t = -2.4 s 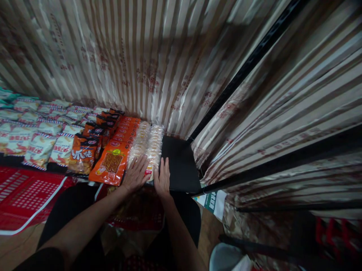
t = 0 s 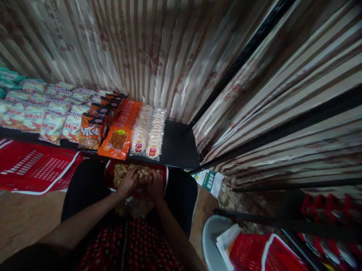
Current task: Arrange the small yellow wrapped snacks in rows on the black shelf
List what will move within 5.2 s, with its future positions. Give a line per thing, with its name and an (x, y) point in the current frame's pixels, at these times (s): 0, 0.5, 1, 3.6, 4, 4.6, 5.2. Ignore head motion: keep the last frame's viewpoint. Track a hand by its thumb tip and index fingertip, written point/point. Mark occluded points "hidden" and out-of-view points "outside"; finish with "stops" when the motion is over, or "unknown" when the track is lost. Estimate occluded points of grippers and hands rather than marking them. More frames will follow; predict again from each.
small yellow wrapped snack: hidden hidden hidden (152, 174) (155, 175) (157, 177) (162, 176)
left hand: (136, 179)/(139, 175) (133, 178)/(134, 177) (137, 180)/(139, 175) (148, 172)/(149, 172) unknown
right hand: (152, 178)/(150, 172) (144, 180)/(141, 180) (140, 178)/(139, 173) (157, 181)/(156, 175) (159, 182)/(158, 177) (163, 185)/(161, 180) (169, 184)/(165, 180)

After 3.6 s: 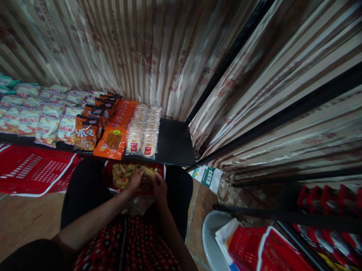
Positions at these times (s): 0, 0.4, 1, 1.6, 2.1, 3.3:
small yellow wrapped snack: (149, 172) (151, 173) (153, 175) (158, 173) (164, 170) (169, 149)
right hand: (154, 178)/(153, 173) (155, 180)/(155, 174) (159, 183)/(157, 177) (165, 182)/(161, 178) (172, 171)/(168, 171) (170, 152)/(171, 148)

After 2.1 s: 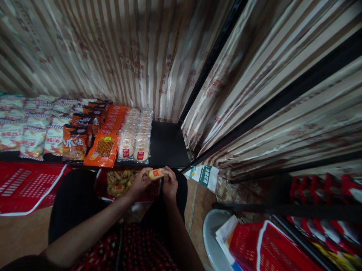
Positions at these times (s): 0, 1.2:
small yellow wrapped snack: (157, 174) (161, 152)
left hand: (153, 179)/(153, 171) (158, 163)/(159, 157)
right hand: (165, 174)/(162, 174) (162, 155)/(163, 151)

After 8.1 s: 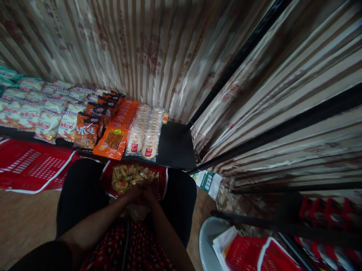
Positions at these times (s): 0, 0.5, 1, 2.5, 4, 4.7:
small yellow wrapped snack: hidden hidden hidden (165, 169) (174, 161) (174, 155)

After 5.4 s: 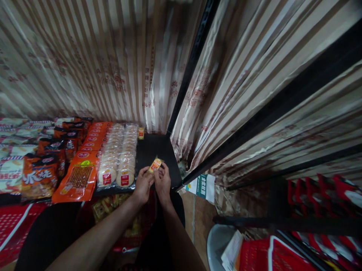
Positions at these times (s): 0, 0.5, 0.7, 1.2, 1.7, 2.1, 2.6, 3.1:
small yellow wrapped snack: (155, 166) (155, 156) (154, 153) (153, 144) (153, 140) (151, 136) (150, 133) (148, 132)
left hand: (153, 173)/(149, 168) (155, 163)/(155, 160) (154, 160)/(155, 157) (153, 152)/(153, 148) (153, 145)/(154, 144) (151, 141)/(154, 141) (148, 140)/(148, 136) (148, 139)/(149, 136)
right hand: (156, 169)/(161, 163) (155, 160)/(158, 157) (155, 157)/(156, 153) (155, 148)/(155, 146) (154, 144)/(155, 142) (153, 140)/(153, 138) (152, 136)/(152, 134) (150, 136)/(150, 133)

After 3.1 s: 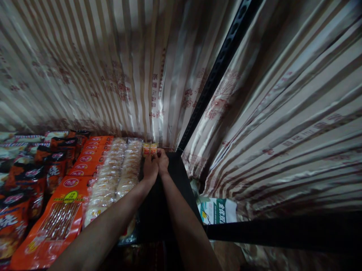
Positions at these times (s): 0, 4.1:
left hand: (154, 160)/(155, 155) (135, 250)/(135, 246)

